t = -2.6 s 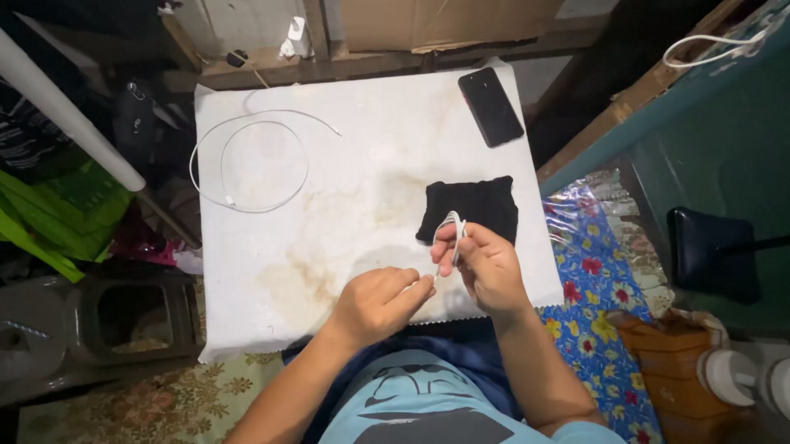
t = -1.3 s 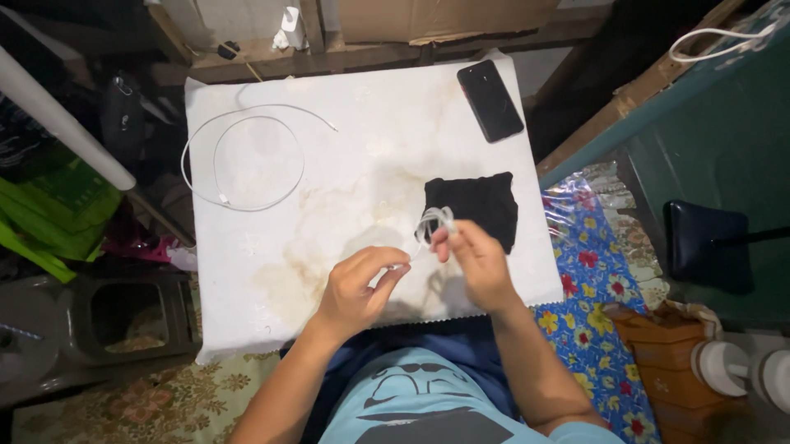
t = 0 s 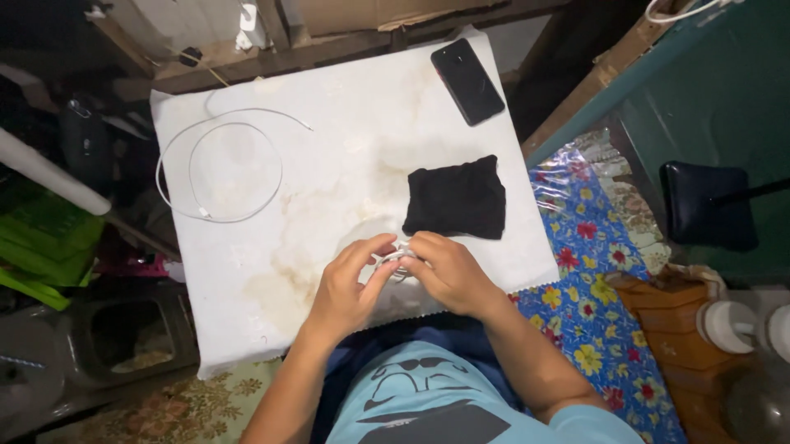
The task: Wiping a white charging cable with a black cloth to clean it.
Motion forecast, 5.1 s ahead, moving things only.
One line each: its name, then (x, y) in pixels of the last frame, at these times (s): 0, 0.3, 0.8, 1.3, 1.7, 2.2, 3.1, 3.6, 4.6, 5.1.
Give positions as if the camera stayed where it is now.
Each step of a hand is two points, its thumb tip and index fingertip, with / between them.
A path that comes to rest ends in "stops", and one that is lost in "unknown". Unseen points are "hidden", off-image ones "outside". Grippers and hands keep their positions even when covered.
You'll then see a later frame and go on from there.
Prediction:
white charging cable: (397, 259) (404, 254) (408, 267) (406, 285) (403, 297) (405, 270) (410, 256) (394, 248) (354, 170) (354, 170)
left hand: (394, 263)/(391, 238) (397, 269)/(396, 254) (393, 277)/(405, 257) (395, 293)/(402, 279) (401, 297)/(405, 294) (392, 259)/(400, 243) (394, 248)/(391, 230) (379, 240)/(371, 232) (305, 161)/(299, 142) (299, 139)/(303, 133)
right hand: (405, 261)/(405, 260) (416, 251)/(408, 254) (415, 265)/(404, 270) (415, 279)/(406, 275) (426, 297)/(417, 291) (422, 253)/(410, 260) (401, 269)/(403, 243) (406, 247)/(407, 227) (419, 233)/(418, 223) (421, 238)/(419, 231)

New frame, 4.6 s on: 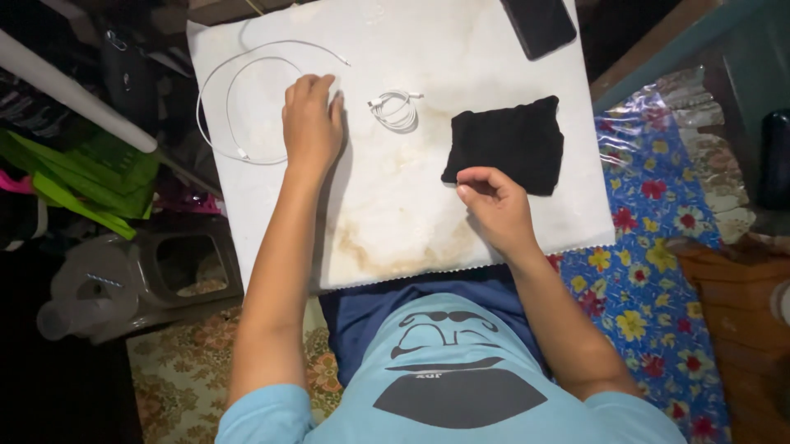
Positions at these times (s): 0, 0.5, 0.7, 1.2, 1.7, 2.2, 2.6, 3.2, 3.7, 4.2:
white charging cable: (395, 111) (395, 111) (395, 111) (395, 111) (400, 121) (294, 64) (271, 102) (275, 92) stops
white charging cable: (253, 102) (248, 98) (264, 111) (313, 184) (388, 201) (343, 197) (343, 195) (387, 240) (487, 215) (498, 91)
left hand: (338, 101)/(332, 78) (333, 74)/(336, 67) (349, 96)/(347, 79) (371, 233)/(377, 224) (401, 137)/(392, 95) (314, 97)/(282, 53) (301, 126)/(238, 88) (404, 238)/(398, 228) (191, 217)/(197, 210) (300, 119)/(311, 108)
right hand: (460, 191)/(460, 179) (462, 196)/(460, 188) (454, 201)/(451, 193) (451, 206)/(441, 201) (517, 249)/(491, 235) (492, 238)/(479, 228) (461, 220)/(448, 209) (545, 242)/(538, 254) outside (651, 206)/(636, 196)

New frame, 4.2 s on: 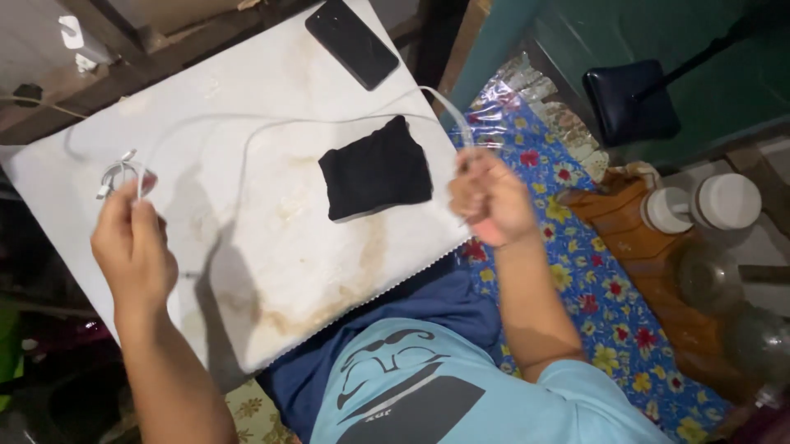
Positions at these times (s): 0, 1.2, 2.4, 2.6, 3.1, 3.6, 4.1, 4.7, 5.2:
white charging cable: (290, 120) (248, 95) (252, 92) (250, 93) (245, 95) (255, 94) (257, 93) (260, 95) (265, 97)
black cloth: (375, 170) (371, 178) (357, 239) (348, 243) (357, 241) (344, 257) (354, 243) (356, 253) (361, 239)
left hand: (143, 201)/(153, 187) (298, 265)/(308, 256) (287, 258)/(289, 251) (297, 258)/(296, 254) (270, 269)/(281, 264) (326, 260)/(328, 258) (335, 263)/(336, 260) (348, 274)/(350, 277) (353, 271)/(351, 281)
right hand: (477, 169)/(463, 165) (388, 179)/(411, 135) (367, 224)/(388, 173) (346, 238)/(354, 184) (354, 238)/(363, 226) (366, 274)/(341, 257) (359, 227)/(349, 228) (357, 249)/(345, 245) (359, 244)/(353, 235)

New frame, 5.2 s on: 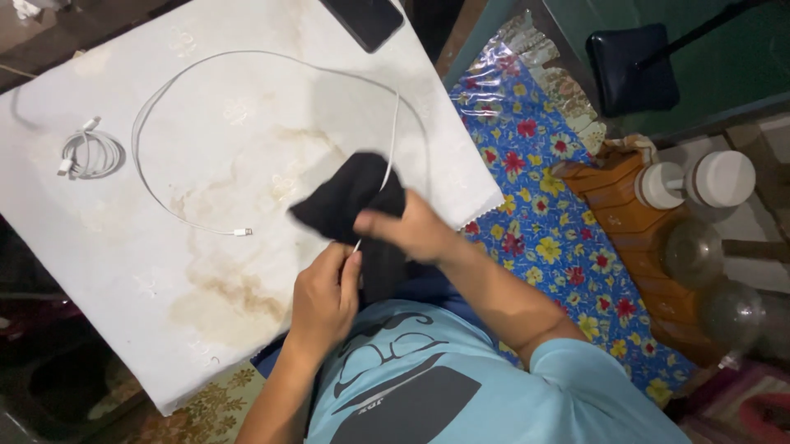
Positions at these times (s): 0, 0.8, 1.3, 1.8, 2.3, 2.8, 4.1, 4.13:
white charging cable: (249, 52) (262, 48) (326, 59) (384, 69) (448, 89) (477, 94) (334, 239) (334, 240)
black cloth: (358, 212) (370, 206) (388, 185) (415, 174) (424, 173) (435, 162) (416, 177) (416, 178)
left hand: (357, 254)/(354, 265) (362, 270)/(351, 283) (352, 279)/(344, 280) (330, 287)/(338, 268) (302, 275)/(315, 262) (265, 276)/(275, 265) (306, 261)/(309, 254) (310, 262)/(313, 252)
right hand: (362, 224)/(354, 213) (373, 206)/(361, 193) (393, 181)/(378, 168) (424, 166)/(406, 148) (435, 162)/(420, 140) (449, 150)/(441, 123) (419, 170)/(411, 137) (416, 172)/(408, 141)

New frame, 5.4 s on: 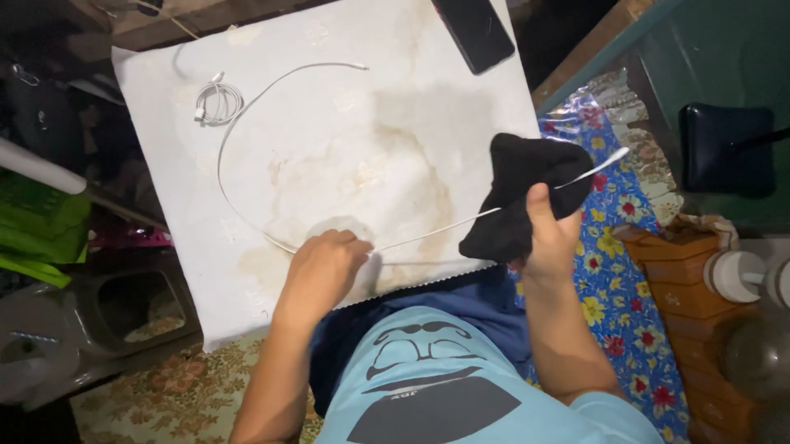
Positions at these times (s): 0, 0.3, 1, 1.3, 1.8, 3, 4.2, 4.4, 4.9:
white charging cable: (290, 248) (281, 246) (208, 261) (207, 243) (209, 241) (244, 222) (346, 207) (376, 207) (429, 189)
black cloth: (523, 191) (498, 204) (424, 222) (425, 221) (474, 231) (422, 225) (458, 222) (446, 229) (464, 231)
left hand: (364, 256)/(366, 257) (400, 272)/(411, 262) (401, 259)/(419, 234) (386, 251)/(393, 242) (309, 154)/(298, 159) (389, 223)/(378, 231) (426, 277)/(419, 279) (423, 266)/(422, 262) (378, 276)/(373, 271)
right hand: (537, 187)/(536, 160) (505, 201)/(503, 171) (417, 248)/(410, 223) (413, 246)/(412, 224) (502, 228)/(477, 212) (439, 222)/(418, 210) (477, 210)/(470, 194) (463, 217)/(459, 199) (483, 215)/(476, 202)

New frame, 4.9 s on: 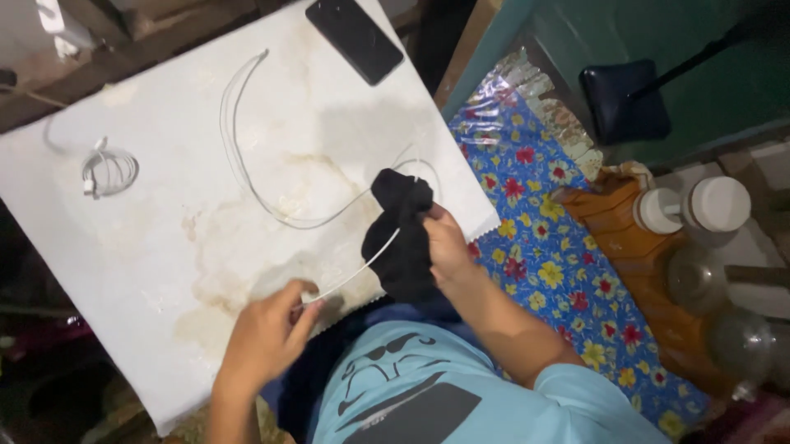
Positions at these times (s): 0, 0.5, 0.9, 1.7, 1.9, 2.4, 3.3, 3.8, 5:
white charging cable: (352, 203) (383, 180) (382, 168) (386, 225) (379, 251) (377, 254) (233, 283) (180, 271) (152, 261)
black cloth: (400, 234) (416, 231) (377, 256) (383, 242) (395, 239) (414, 225) (414, 216) (389, 246) (400, 240)
left hand: (321, 303)/(316, 300) (272, 300)/(297, 274) (331, 302)/(337, 269) (344, 291)/(335, 267) (347, 287)/(353, 275) (343, 298)/(343, 279) (319, 296)/(309, 265) (335, 265)/(319, 241) (370, 268)/(371, 242)
right hand: (413, 214)/(403, 204) (432, 207)/(420, 205) (377, 243)/(369, 229) (386, 226)/(380, 212) (405, 225)/(396, 213) (424, 213)/(417, 189) (425, 206)/(418, 183) (401, 245)/(378, 226) (401, 229)/(395, 216)

